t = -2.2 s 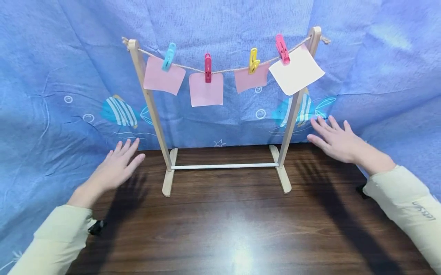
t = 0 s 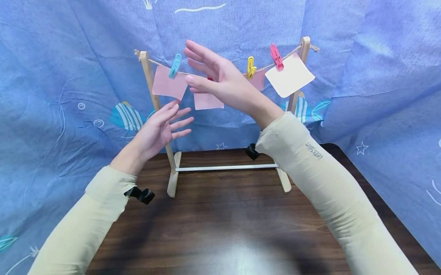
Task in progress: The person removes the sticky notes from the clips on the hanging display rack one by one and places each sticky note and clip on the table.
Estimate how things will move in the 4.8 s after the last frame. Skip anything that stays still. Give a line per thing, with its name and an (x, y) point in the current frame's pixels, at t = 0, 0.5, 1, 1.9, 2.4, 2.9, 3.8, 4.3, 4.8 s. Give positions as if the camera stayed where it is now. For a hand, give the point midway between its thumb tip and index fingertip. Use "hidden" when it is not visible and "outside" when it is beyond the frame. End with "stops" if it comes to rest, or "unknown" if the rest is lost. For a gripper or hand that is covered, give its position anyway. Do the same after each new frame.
pink sticky note: (170, 83) (170, 83) (167, 87) (165, 89) (164, 87) (162, 94) (187, 160) (195, 181) (196, 193)
light blue clothespin: (175, 66) (175, 66) (174, 70) (172, 73) (174, 66) (184, 53) (251, 148) (261, 170) (268, 179)
left hand: (177, 101) (175, 99) (171, 100) (166, 97) (165, 95) (163, 100) (181, 169) (192, 187) (191, 197)
right hand: (187, 61) (177, 52) (174, 54) (171, 56) (171, 48) (187, 38) (258, 146) (267, 170) (274, 178)

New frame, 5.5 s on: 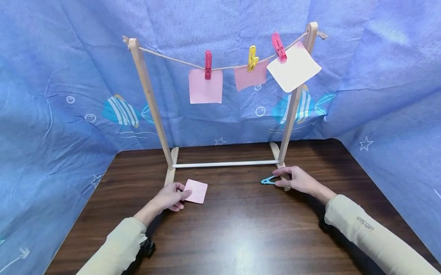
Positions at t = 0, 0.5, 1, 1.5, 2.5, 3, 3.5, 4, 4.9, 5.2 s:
pink sticky note: (206, 87) (206, 87) (206, 87) (206, 87) (206, 87) (202, 90) (203, 91) (203, 93) (203, 98) (202, 98)
red clothespin: (208, 65) (208, 65) (208, 65) (208, 65) (208, 65) (209, 67) (208, 67) (207, 68) (217, 48) (216, 52)
left hand: (188, 194) (188, 194) (185, 191) (186, 134) (191, 80) (195, 83) (197, 87) (197, 87) (196, 92) (196, 93)
right hand: (275, 179) (275, 179) (277, 173) (252, 130) (205, 47) (203, 52) (204, 52) (202, 51) (216, 31) (215, 37)

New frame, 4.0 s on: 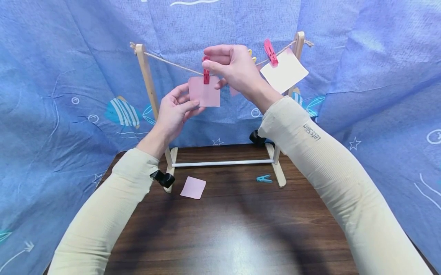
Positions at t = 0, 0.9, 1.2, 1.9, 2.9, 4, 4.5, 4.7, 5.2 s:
pink sticky note: (204, 92) (203, 96) (203, 96) (195, 106) (189, 173) (184, 210) (185, 213) stops
red clothespin: (206, 72) (215, 54) (214, 58) (234, 82) (259, 155) (270, 191) (265, 192) stops
left hand: (197, 89) (196, 94) (195, 94) (188, 105) (184, 171) (183, 205) stops
right hand: (202, 56) (214, 39) (214, 45) (232, 79) (261, 155) (275, 194) stops

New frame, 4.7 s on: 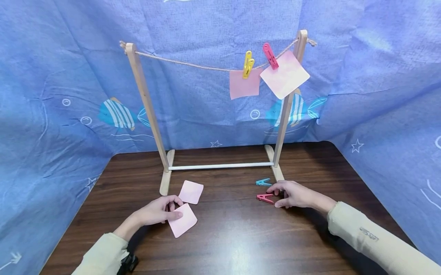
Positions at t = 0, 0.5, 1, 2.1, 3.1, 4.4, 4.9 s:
pink sticky note: (245, 84) (245, 84) (245, 84) (245, 84) (248, 86) (245, 87) (238, 93)
left hand: (180, 214) (179, 211) (195, 165) (220, 83) (238, 86) (236, 87) (231, 92)
right hand: (272, 200) (273, 197) (260, 158) (249, 55) (247, 55) (250, 54) (251, 56)

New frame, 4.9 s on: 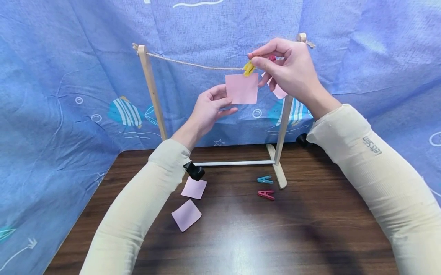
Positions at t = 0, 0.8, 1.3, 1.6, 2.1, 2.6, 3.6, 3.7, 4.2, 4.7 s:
pink sticky note: (242, 89) (228, 119) (220, 140) (220, 153) (221, 173) (218, 176) (218, 178) (219, 178) (220, 179) (224, 181)
yellow clothespin: (249, 68) (249, 110) (248, 139) (246, 153) (247, 168) (240, 177) (235, 181) stops
left hand: (234, 91) (223, 119) (215, 142) (215, 155) (215, 174) (212, 178) (211, 180) (211, 180) (212, 180) (220, 162)
right hand: (253, 58) (256, 110) (255, 140) (252, 153) (250, 169) (244, 178) (238, 181) (238, 181) (239, 180) (242, 159)

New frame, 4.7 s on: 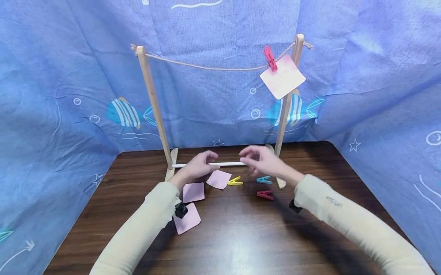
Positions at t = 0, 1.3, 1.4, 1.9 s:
left hand: (219, 162) (268, 80) (271, 80) (279, 82)
right hand: (241, 159) (272, 37) (270, 38) (267, 46)

